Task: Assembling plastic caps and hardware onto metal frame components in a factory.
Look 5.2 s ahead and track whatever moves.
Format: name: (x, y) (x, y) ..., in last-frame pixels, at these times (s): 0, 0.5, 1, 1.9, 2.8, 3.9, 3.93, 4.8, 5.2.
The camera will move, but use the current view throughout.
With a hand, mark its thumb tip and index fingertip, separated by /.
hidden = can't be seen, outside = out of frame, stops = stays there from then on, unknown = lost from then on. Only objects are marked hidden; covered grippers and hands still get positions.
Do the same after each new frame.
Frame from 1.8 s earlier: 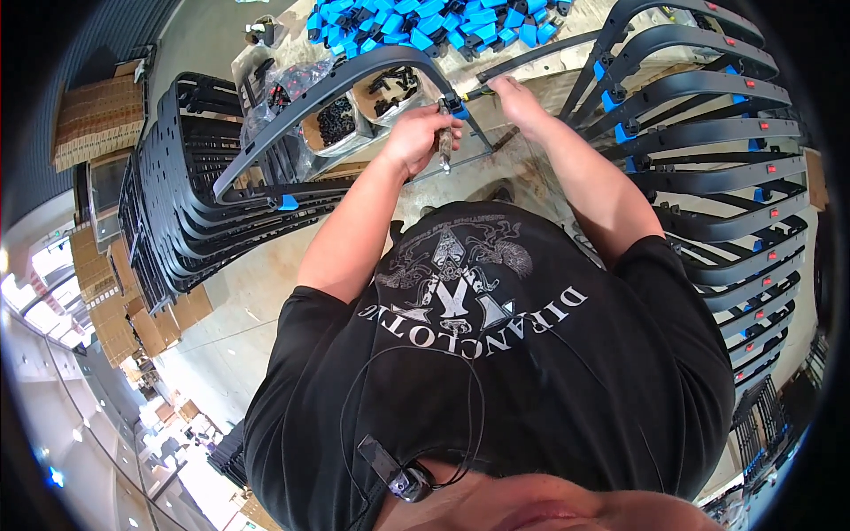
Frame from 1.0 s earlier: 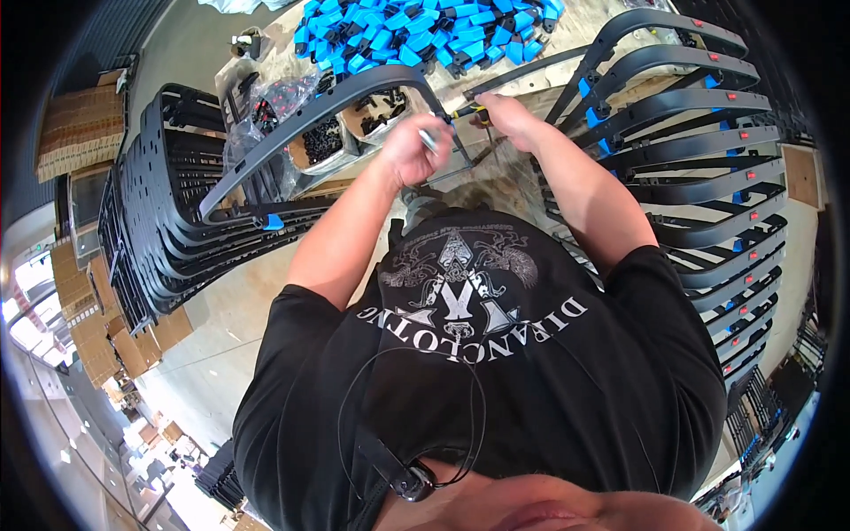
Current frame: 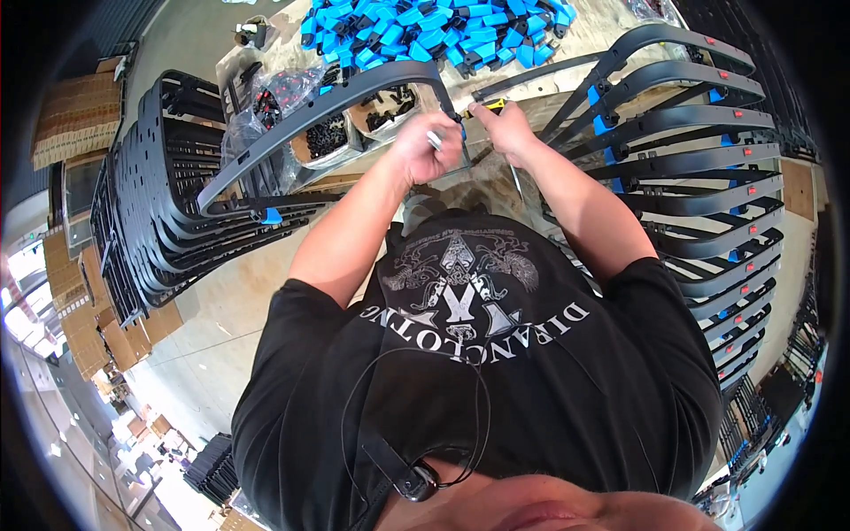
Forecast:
black U-shaped metal frame with blue caps: (295, 122) (295, 122) (295, 122) (295, 122) (295, 122) (309, 133) (307, 132) (304, 145) (317, 150)
silver ratchet wrench: (438, 137) (456, 158) (459, 150) (379, 157) (331, 149) (318, 172) stops
yellow and black T-handle wrench: (491, 108) (488, 104) (489, 106) (477, 110) (330, 140) (308, 135) stops
left hand: (466, 142)/(467, 152) (463, 151)/(450, 152) (467, 150)/(449, 143) (394, 156)/(391, 152) (325, 230)/(324, 222) (285, 216)/(286, 228) (285, 215)/(286, 226) (283, 218)/(278, 221) (283, 222)/(280, 225)
right hand: (468, 107)/(482, 118) (467, 105)/(487, 113) (469, 128)/(479, 124) (466, 121)/(472, 102) (338, 151)/(352, 129) (466, 136)/(484, 135) (462, 133)/(476, 134) (453, 129)/(467, 144) (457, 139)/(477, 131)

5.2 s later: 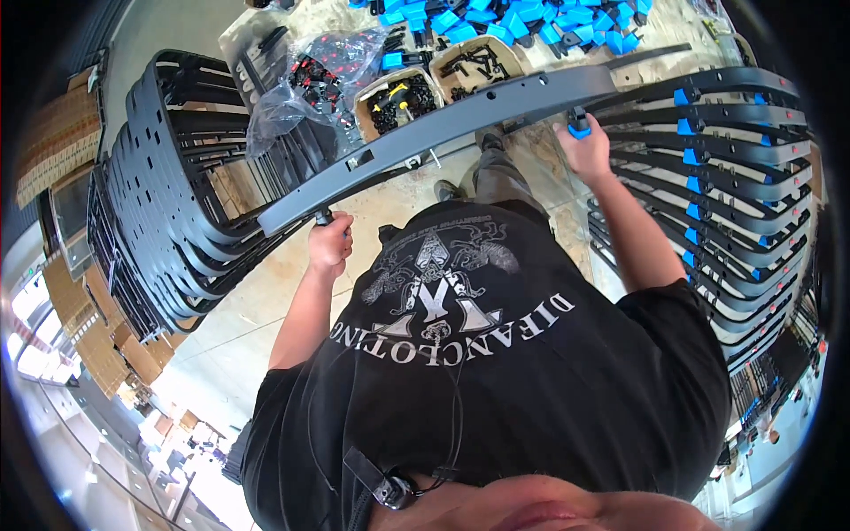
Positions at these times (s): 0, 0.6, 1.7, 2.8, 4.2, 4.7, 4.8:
black U-shaped metal frame with blue caps: (414, 137) (399, 113) (396, 102) (406, 95) stops
silver ratchet wrench: (414, 162) (414, 162) (447, 180) (422, 204) (391, 201) (361, 201) (360, 200)
yellow and black T-handle wrench: (402, 104) (402, 104) (391, 165) (295, 243) (307, 227) stops
left hand: (351, 219)/(347, 222) (350, 212)/(348, 215) (345, 218)/(319, 223) (303, 215)/(310, 220) (314, 199)/(320, 207) (305, 205)/(312, 219) (308, 205)/(312, 218)
right hand: (557, 127)/(573, 120) (552, 109)/(558, 91) (433, 157)/(424, 153) (430, 217)/(430, 205) (390, 212)/(397, 199) (363, 211)/(368, 191) (365, 210)/(369, 190)

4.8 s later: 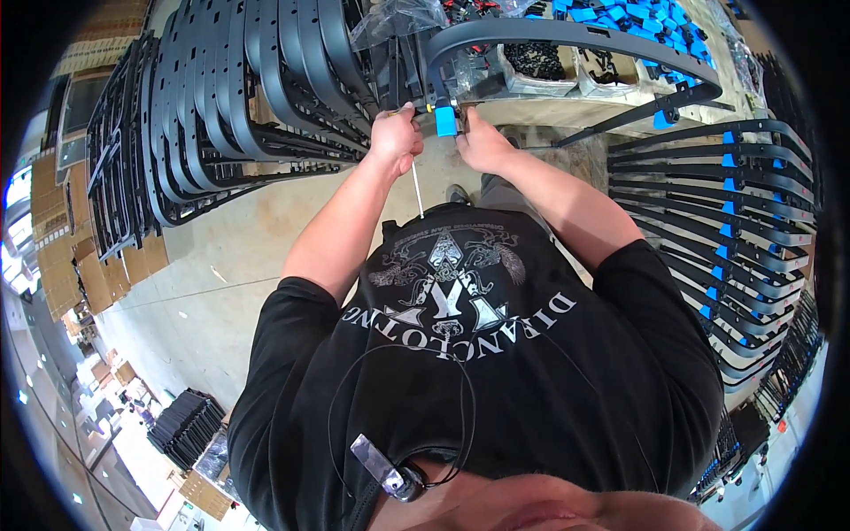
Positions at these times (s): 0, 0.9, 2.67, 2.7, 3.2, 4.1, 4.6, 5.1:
black U-shaped metal frame with blue caps: (588, 35) (588, 35) (553, 35) (553, 33) (557, 41) (545, 45) (601, 46) (590, 46)
silver ratchet wrench: (464, 123) (456, 127) (581, 83) (578, 76) (617, 80) stops
yellow and black T-handle wrench: (405, 117) (401, 117) (556, 61) (562, 65) (546, 63) stops
left hand: (410, 103)/(410, 118) (430, 132)/(419, 133) (451, 117)/(424, 108) (450, 115)/(421, 104) (456, 131)/(418, 99) (448, 128)/(406, 110) (514, 22)/(494, 15) (493, 4)/(485, 4)
right hand: (463, 136)/(469, 121) (447, 136)/(461, 126) (558, 86)/(560, 80) (554, 78)/(555, 74) (610, 114)/(614, 97) (653, 7)/(657, 10) (670, 4)/(660, 7) outside

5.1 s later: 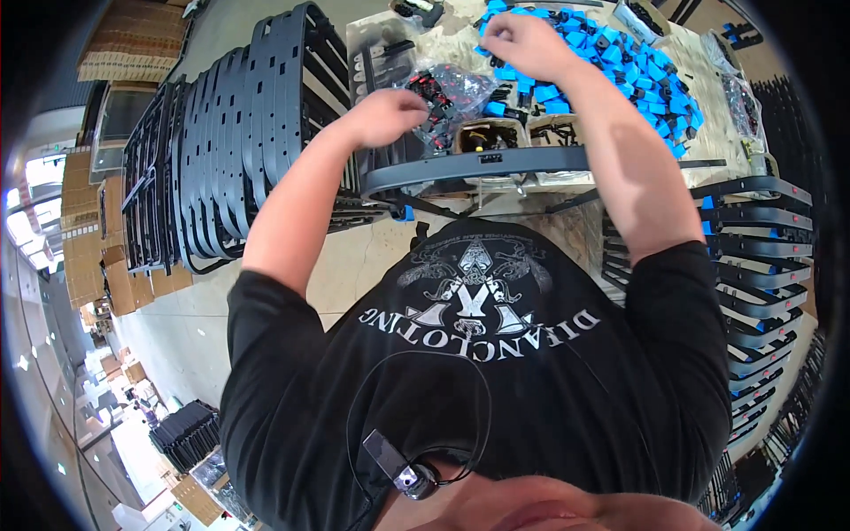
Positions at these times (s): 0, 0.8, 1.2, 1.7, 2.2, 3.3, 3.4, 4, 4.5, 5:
black U-shaped metal frame with blue caps: (494, 162) (494, 162) (494, 162) (506, 156) (500, 153) (491, 302) (483, 309) (559, 474) outside (647, 516)
red and black plastic latch: hidden (434, 83) (488, 147) (495, 155) (492, 158) (455, 324) (451, 327) (553, 503) outside (652, 528)
left hand: (424, 118)/(424, 113) (438, 93)/(436, 87) (481, 160)/(482, 138) (483, 171)/(486, 135) (476, 179)/(479, 135) (374, 245)/(358, 251) (375, 238)/(361, 243) (551, 415)/(532, 423) (628, 495)/(623, 498) (655, 481)/(651, 485)
right hand: (485, 42)/(490, 37) (498, 66)/(502, 60) (487, 76)/(494, 70) (481, 79)/(484, 70) (479, 78)/(484, 72) (605, 357)/(604, 356) (590, 373)/(585, 374) (578, 511)/(571, 506) outside outside

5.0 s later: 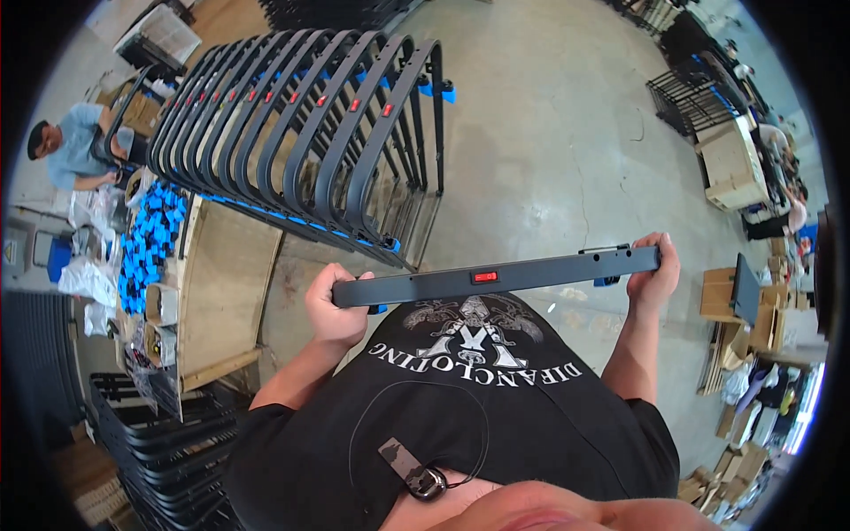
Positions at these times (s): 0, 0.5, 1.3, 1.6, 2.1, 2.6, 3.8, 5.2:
black U-shaped metal frame with blue caps: (498, 277) (461, 161) (417, 130) (411, 129) (411, 129) (411, 129) hidden hidden
black U-shaped metal frame without caps: hidden hidden hidden hidden hidden (158, 503) (158, 503) outside
red and black plastic latch: (485, 277) (454, 166) (419, 132) (408, 120) (408, 120) (408, 120) hidden hidden
left hand: (367, 279)/(349, 295) (387, 264)/(387, 268) (382, 223)/(369, 231) (397, 286)/(370, 289) (456, 389)/(457, 397) (358, 429)/(361, 430) (273, 490)/(280, 491) outside
right hand: (668, 238)/(652, 251) (515, 77)/(510, 87) (452, 46)/(449, 55) (491, 103)/(487, 109) (488, 255)/(487, 252) (415, 307)/(421, 306) (266, 387)/(271, 379) (251, 375)/(257, 368)

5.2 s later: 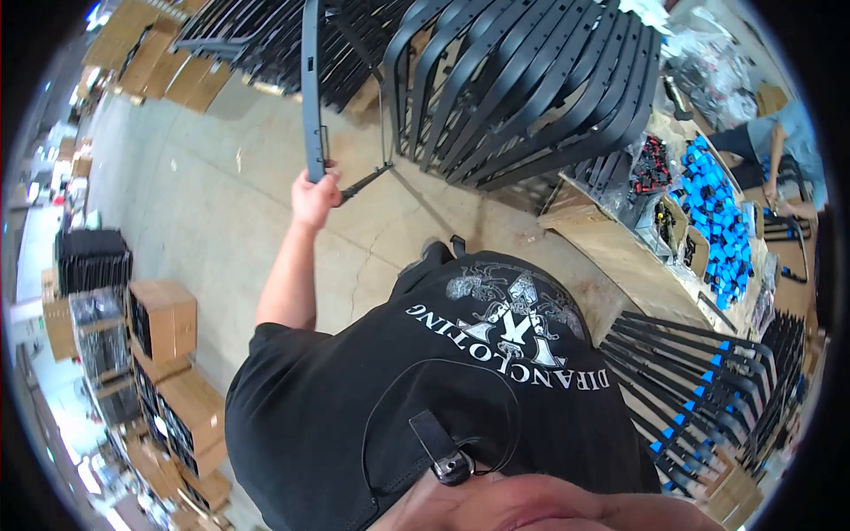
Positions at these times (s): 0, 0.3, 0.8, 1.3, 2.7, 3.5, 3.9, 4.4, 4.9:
black U-shaped metal frame without caps: (312, 77) (335, 183) (390, 263) (508, 308) (701, 237) (706, 243) stops
left hand: (335, 175)/(334, 167) (422, 253)/(414, 251) (259, 336)/(234, 327) (303, 297)/(319, 301) (673, 169)/(664, 168) (721, 230)/(697, 215) stops
right hand: (577, 331)/(579, 337) (564, 279)/(568, 282) (513, 270)/(522, 264) (618, 299)/(625, 312) (728, 304)/(736, 306) (689, 249)/(692, 240) (688, 246)/(687, 235) (677, 254)/(676, 249) (675, 250)/(673, 244)

